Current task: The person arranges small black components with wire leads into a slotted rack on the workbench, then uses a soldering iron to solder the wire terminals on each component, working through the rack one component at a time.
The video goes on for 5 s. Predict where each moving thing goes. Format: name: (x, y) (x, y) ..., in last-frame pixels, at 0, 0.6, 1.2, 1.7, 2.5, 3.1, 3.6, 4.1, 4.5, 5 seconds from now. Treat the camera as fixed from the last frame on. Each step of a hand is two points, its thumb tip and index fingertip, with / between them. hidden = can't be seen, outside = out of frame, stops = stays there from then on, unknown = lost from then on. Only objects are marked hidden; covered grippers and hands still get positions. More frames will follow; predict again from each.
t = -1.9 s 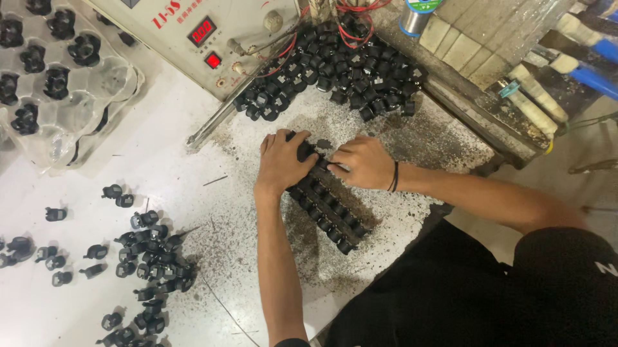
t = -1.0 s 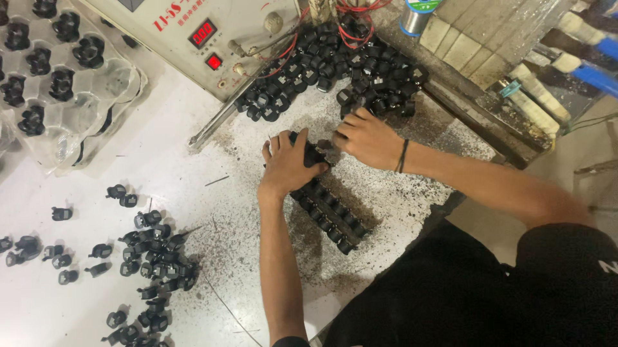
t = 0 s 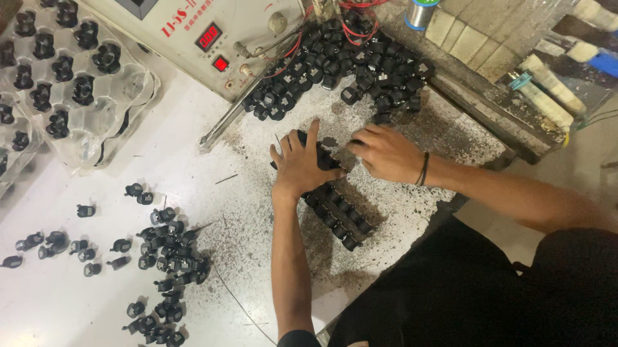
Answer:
small black component: (353, 147) (347, 182) hidden hidden hidden hidden hidden hidden hidden hidden
small black component: hidden hidden (357, 133) (324, 195) hidden hidden hidden hidden hidden hidden
small black component: hidden hidden hidden hidden hidden hidden (329, 118) (266, 129) (264, 127) (266, 132)
small black component: hidden hidden hidden hidden hidden hidden hidden hidden (280, 94) (281, 135)
left hand: (344, 179)/(315, 119) (336, 179)/(305, 134) (337, 186)/(303, 123) (319, 194)/(288, 134) (312, 195)/(309, 194) (321, 212)/(314, 201) (312, 209)/(309, 207) (253, 141)/(252, 129) (263, 131)/(259, 116) (269, 132)/(268, 121)
right hand: (367, 157)/(350, 145) (349, 186)/(352, 183) (370, 148)/(354, 135) (330, 201)/(336, 196) (335, 205)/(330, 201) (346, 205)/(347, 191) (329, 131)/(338, 115) (266, 119)/(271, 114) (294, 113)/(287, 93) (279, 133)/(290, 126)

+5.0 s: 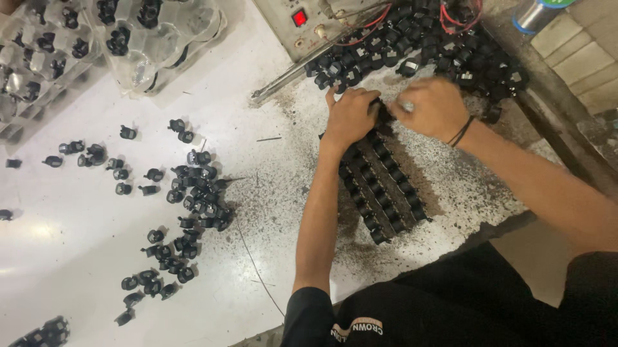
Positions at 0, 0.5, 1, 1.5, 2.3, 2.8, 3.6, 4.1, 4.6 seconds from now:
small black component: hidden (416, 128) (393, 132) hidden hidden hidden hidden hidden hidden
small black component: hidden hidden (439, 68) (402, 144) hidden hidden hidden hidden hidden
small black component: hidden hidden hidden hidden hidden hidden (442, 121) (409, 168) hidden
small black component: hidden hidden hidden hidden hidden hidden hidden (473, 92) (433, 164)
left hand: (379, 103)/(381, 92) (387, 123)/(390, 100) (391, 128)/(388, 104) (392, 137)/(389, 108) (395, 133)/(394, 106) (403, 151)/(392, 100) (407, 162)/(398, 100) (405, 162)/(393, 99) (410, 171)/(407, 169)
right hand: (389, 108)/(403, 104) (437, 137)/(414, 121) (443, 96)/(440, 71) (408, 154)/(415, 148) (405, 148)/(413, 146) (435, 148)/(435, 133) (445, 124)/(446, 121) (463, 111)/(463, 104) (444, 169)/(444, 163)

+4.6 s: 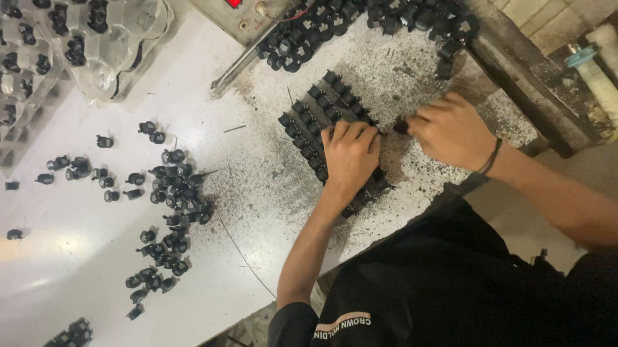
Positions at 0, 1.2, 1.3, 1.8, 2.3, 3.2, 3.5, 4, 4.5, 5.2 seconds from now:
small black component: hidden (443, 48) (424, 86) (406, 168) (394, 169) hidden hidden hidden hidden hidden
small black component: hidden hidden hidden hidden hidden (377, 33) (378, 84) (360, 85) hidden hidden
small black component: hidden hidden hidden hidden hidden hidden hidden hidden (374, 32) (359, 92)
left hand: (377, 137)/(374, 134) (379, 150)/(377, 147) (384, 159)/(381, 154) (385, 164)/(382, 157) (386, 159)/(384, 155) (336, 72)/(335, 53) (346, 69)/(346, 52) (349, 67)/(352, 51) (347, 72)/(356, 49) (356, 81)/(359, 60)
right hand: (413, 130)/(413, 124) (451, 65)/(442, 55) (435, 85)/(422, 77) (415, 169)/(418, 165) (445, 55)/(440, 34) (385, 46)/(369, 33) (376, 76)/(378, 70) (363, 90)/(367, 83) (372, 48)/(361, 33) (386, 34)/(386, 14)

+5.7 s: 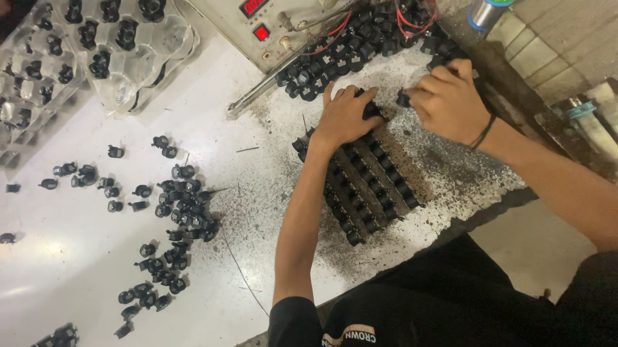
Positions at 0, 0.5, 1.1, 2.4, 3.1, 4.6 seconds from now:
small black component: (404, 98) (383, 131) hidden hidden hidden hidden
left hand: (381, 123)/(376, 90) (381, 122)/(376, 87) (388, 136)/(374, 90) (393, 144)/(378, 82) (398, 151)/(396, 148) (409, 162)/(407, 159)
right hand: (415, 103)/(410, 96) (433, 112)/(441, 91) (396, 145)/(405, 139) (421, 95)/(429, 81) (422, 113)/(423, 99) (464, 108)/(455, 80)

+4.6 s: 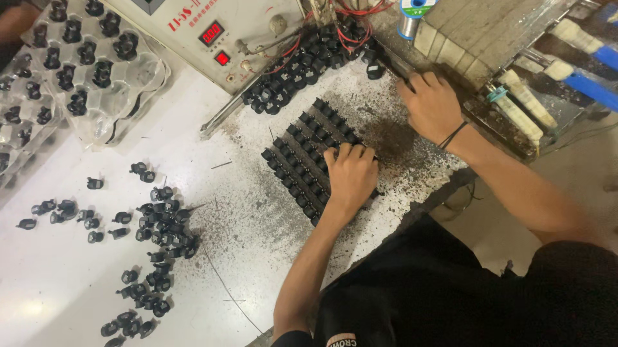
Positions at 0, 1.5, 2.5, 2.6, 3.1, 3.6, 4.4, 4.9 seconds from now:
length of solder wire: (230, 294) (230, 294) (230, 294) (230, 294) (230, 294) (230, 294) (228, 297) (336, 243)
small black component: (375, 71) (371, 71) (388, 180) (386, 180) hidden hidden hidden hidden
left hand: (373, 161)/(370, 159) (381, 172)/(379, 170) (377, 171)/(377, 166) (376, 174)/(377, 170) (306, 97)/(300, 84) (312, 107)/(305, 94) (259, 324)/(236, 324) (296, 317)/(289, 306)
right hand: (415, 109)/(403, 86) (374, 83)/(362, 61) (397, 186)/(399, 180) (397, 188)/(400, 181) (386, 191)/(377, 169) (383, 191)/(375, 170) (319, 270)/(318, 268) (318, 295)/(314, 285)

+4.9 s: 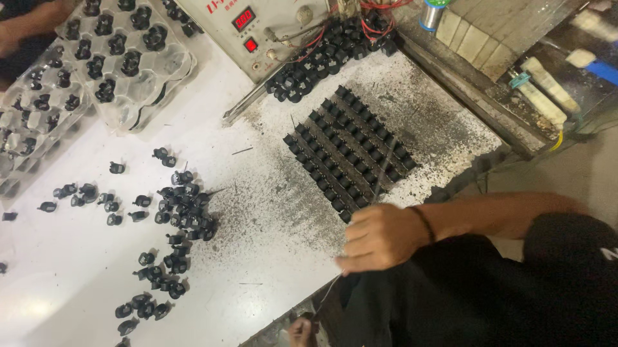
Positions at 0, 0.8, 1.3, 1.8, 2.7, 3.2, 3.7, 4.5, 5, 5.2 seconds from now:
blue-handled soldering iron: hidden hidden hidden outside (457, 148) (536, 191) (532, 193) (532, 178) (506, 171) (501, 165)
length of solder wire: (362, 227) (418, 214) (490, 219) (505, 200) (434, 142) (378, 148) (391, 164) (377, 155) (339, 204) (345, 206)
left hand: (312, 310)/(304, 300) (416, 253)/(412, 229) (449, 247)/(460, 240) (474, 222)/(481, 217) (455, 157)/(461, 151) (384, 176)/(386, 160) (394, 187)/(396, 172) (385, 180)/(384, 160) (391, 179)/(391, 163) (398, 179)/(397, 167)
right hand: (346, 274)/(342, 264) (440, 231)/(424, 216) (487, 226)/(478, 216) outside (438, 207)/(444, 173) (511, 191)/(519, 180) (508, 198)/(511, 182) (510, 178)/(520, 170) (492, 179)/(495, 161) (481, 175)/(485, 159)

